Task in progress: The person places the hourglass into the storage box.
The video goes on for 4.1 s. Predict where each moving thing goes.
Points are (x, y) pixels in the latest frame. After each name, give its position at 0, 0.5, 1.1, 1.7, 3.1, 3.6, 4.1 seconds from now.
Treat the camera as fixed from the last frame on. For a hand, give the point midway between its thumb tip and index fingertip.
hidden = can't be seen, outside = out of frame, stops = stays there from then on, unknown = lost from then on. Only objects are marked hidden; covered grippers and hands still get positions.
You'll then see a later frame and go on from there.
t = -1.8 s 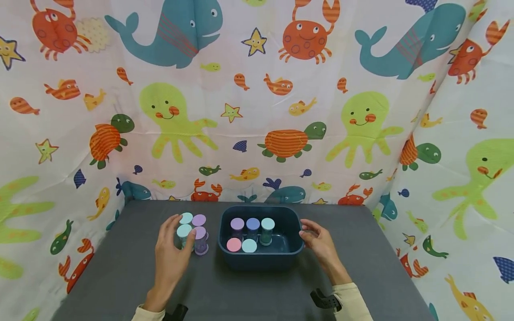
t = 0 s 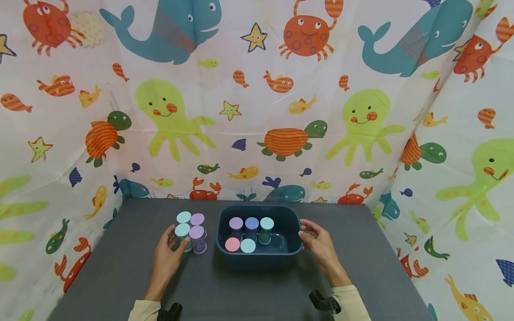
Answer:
mint green hourglass: (185, 238) (184, 239) (183, 245) (180, 241) (258, 220) (270, 224) (277, 232)
left hand: (185, 231) (186, 231) (186, 235) (183, 230) (263, 208) (275, 213) (283, 225)

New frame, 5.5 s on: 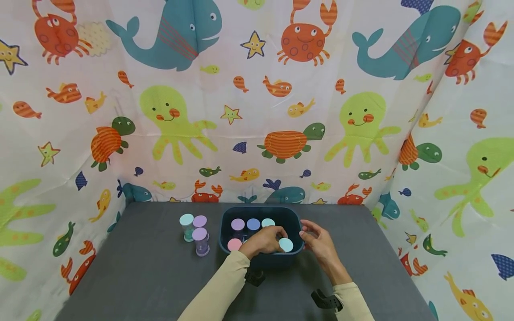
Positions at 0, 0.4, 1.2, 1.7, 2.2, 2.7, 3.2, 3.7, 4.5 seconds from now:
left hand: (287, 245) (287, 246) (286, 235) (267, 231) (237, 221) (212, 224) (192, 224) (184, 221) (188, 218)

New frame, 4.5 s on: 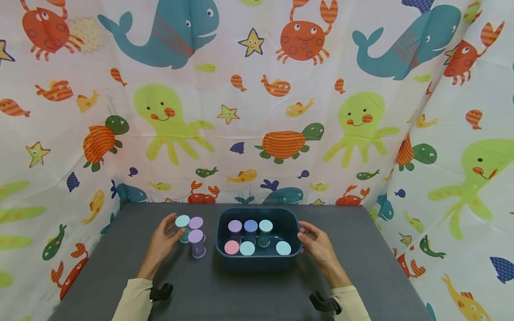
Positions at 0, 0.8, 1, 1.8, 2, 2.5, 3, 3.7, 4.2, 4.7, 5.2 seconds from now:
mint green hourglass: (184, 229) (183, 230) (183, 231) (173, 229) (173, 228) (177, 225) (191, 220) (219, 220) (242, 221) (258, 227) (265, 233)
left hand: (184, 219) (187, 221) (187, 222) (176, 219) (175, 217) (179, 214) (192, 210) (223, 211) (247, 212) (263, 218) (270, 226)

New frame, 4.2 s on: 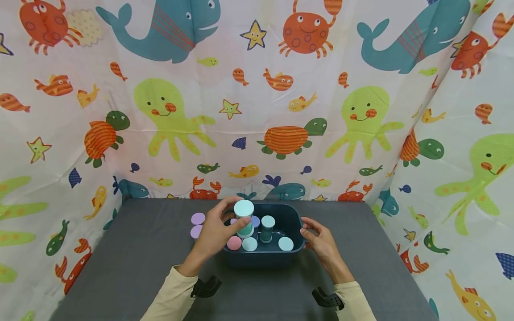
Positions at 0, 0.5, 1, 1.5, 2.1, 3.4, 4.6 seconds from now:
mint green hourglass: (244, 218) (260, 224) (267, 229) (270, 235) (269, 239) (268, 244) (269, 244)
left hand: (249, 209) (265, 215) (272, 223) (275, 230) (273, 237) (270, 243) (272, 234)

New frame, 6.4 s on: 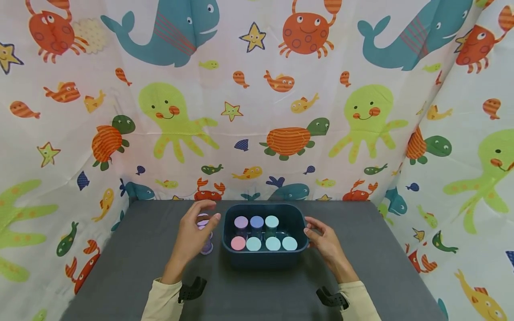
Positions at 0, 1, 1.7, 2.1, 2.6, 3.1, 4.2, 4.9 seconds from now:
purple hourglass: (206, 242) (206, 242) (205, 240) (205, 240) (204, 243) (196, 243) (192, 234) (214, 224)
left hand: (221, 209) (199, 220) (205, 229) (207, 231) (206, 234) (199, 233) (195, 223) (216, 213)

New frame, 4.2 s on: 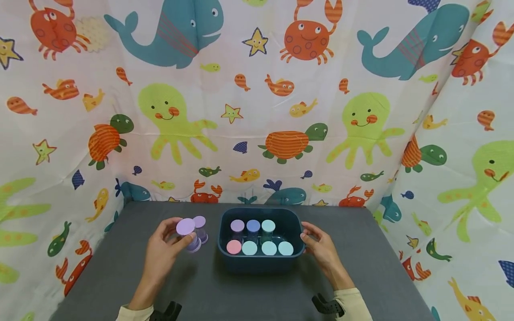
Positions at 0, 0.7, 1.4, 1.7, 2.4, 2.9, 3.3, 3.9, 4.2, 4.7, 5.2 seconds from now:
purple hourglass: (190, 235) (215, 226) (246, 223) (255, 221) (275, 214) (282, 213) (285, 214) (284, 223) (284, 226) stops
left hand: (192, 225) (214, 215) (248, 213) (258, 210) (278, 204) (285, 203) (288, 205) (289, 216) (289, 219) (287, 223) (286, 224)

